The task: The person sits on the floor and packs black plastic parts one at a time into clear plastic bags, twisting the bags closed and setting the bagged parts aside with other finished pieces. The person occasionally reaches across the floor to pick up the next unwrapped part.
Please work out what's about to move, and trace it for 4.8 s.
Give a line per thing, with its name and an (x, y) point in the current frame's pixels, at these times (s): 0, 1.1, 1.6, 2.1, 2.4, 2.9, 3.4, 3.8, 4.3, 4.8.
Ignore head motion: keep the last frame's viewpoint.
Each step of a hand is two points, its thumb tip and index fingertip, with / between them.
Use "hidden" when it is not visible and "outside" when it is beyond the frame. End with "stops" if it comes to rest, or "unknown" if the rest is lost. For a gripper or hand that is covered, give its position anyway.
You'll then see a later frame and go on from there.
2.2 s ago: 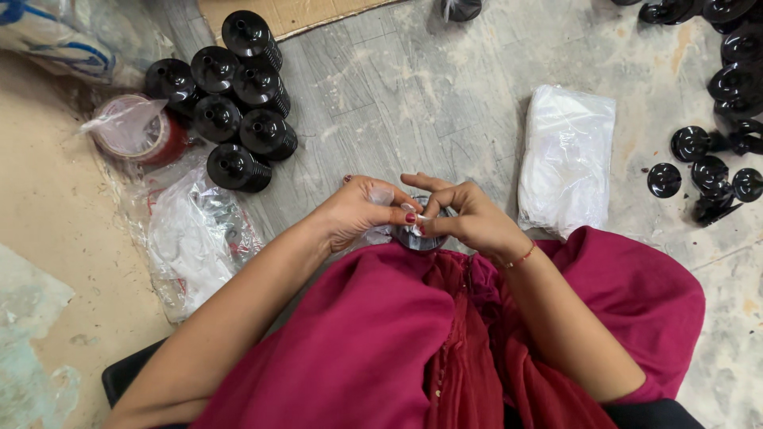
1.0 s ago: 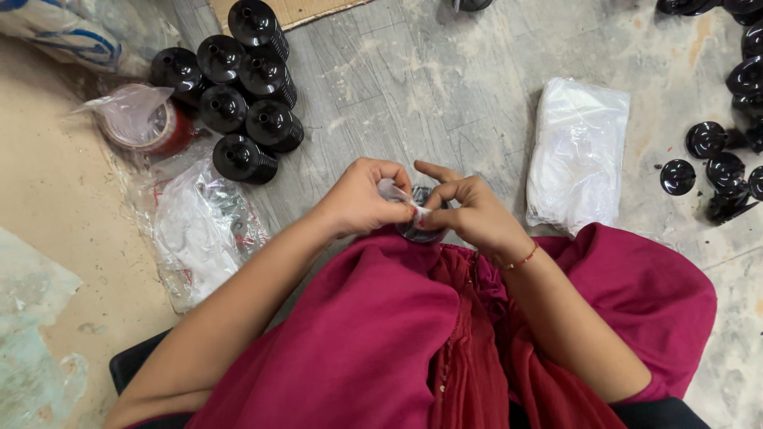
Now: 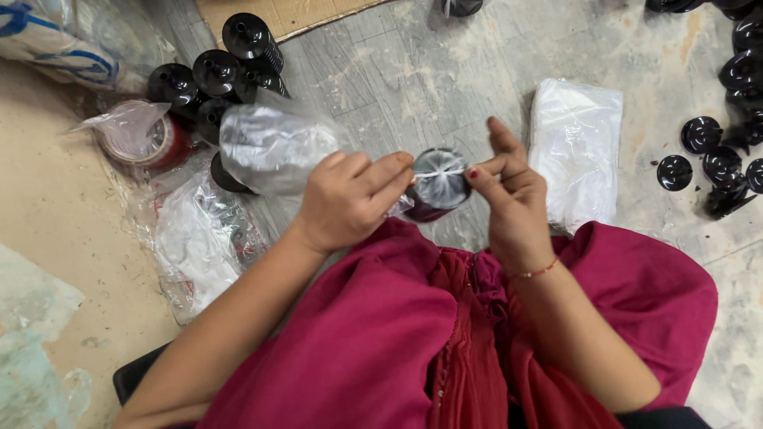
bagged stack of black plastic parts: (438, 185) (410, 223) (409, 224) (414, 227) (417, 228) (416, 216) (531, 46) outside outside hidden
clear plastic bag: (280, 145) (381, 212) (360, 228) (359, 232) (300, 177) (308, 165) (380, 184) (367, 185) (348, 196) (365, 214)
left hand: (403, 187)/(410, 177) (408, 215)/(413, 213) (404, 201)/(407, 201) (399, 213)/(402, 206) (398, 208)/(405, 195) (413, 201)/(406, 201) (396, 181)/(393, 168) (323, 130)/(333, 107) (324, 144)/(323, 123) (360, 171)/(361, 171)
right hand: (469, 176)/(469, 182) (429, 210)/(418, 192) (427, 208)/(424, 200) (413, 225)/(412, 205) (419, 220)/(417, 206) (437, 198)/(432, 196) (567, 64)/(592, 36) (389, 195)/(377, 205) (370, 199)/(365, 199) unknown

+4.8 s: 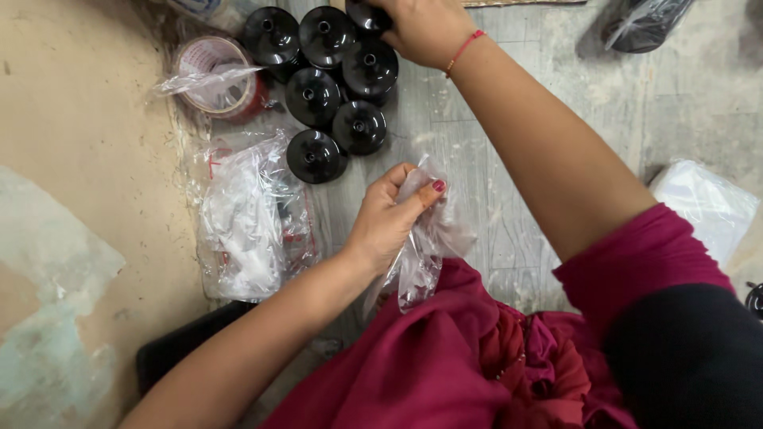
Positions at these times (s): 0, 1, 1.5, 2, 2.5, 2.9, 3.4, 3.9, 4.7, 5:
stack of black plastic parts: hidden hidden hidden hidden (496, 218) (496, 218) (496, 218) (474, 211) (453, 239) (501, 278)
clear plastic bag: (423, 232) (493, 237) (491, 239) (503, 238) (522, 256) (475, 289) (489, 223) (468, 210) (448, 234) (496, 256)
left hand: (435, 186)/(434, 185) (494, 204)/(489, 195) (496, 200)/(503, 189) (494, 198)/(501, 179) (481, 191)/(484, 222) (443, 260)/(447, 264) (480, 195)/(469, 188) (459, 185)/(450, 181) (465, 196)/(463, 194) (470, 230)/(476, 226)

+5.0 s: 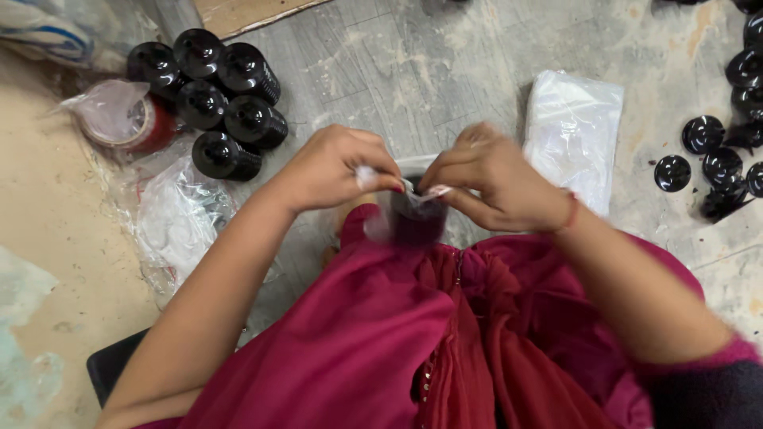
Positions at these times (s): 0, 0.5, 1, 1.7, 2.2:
stack of black plastic parts: (417, 214) (413, 191) (407, 193) (407, 168) (449, 258)
clear plastic bag: (414, 200) (414, 180) (412, 180) (414, 158) (447, 235)
left hand: (386, 186)/(390, 180) (394, 176)/(394, 143) (392, 165)/(381, 158) (391, 168)/(379, 156) (370, 154)/(377, 168)
right hand: (447, 195)/(442, 193) (447, 164)/(455, 155) (449, 169)/(449, 163) (455, 145)/(452, 137) (471, 146)/(457, 158)

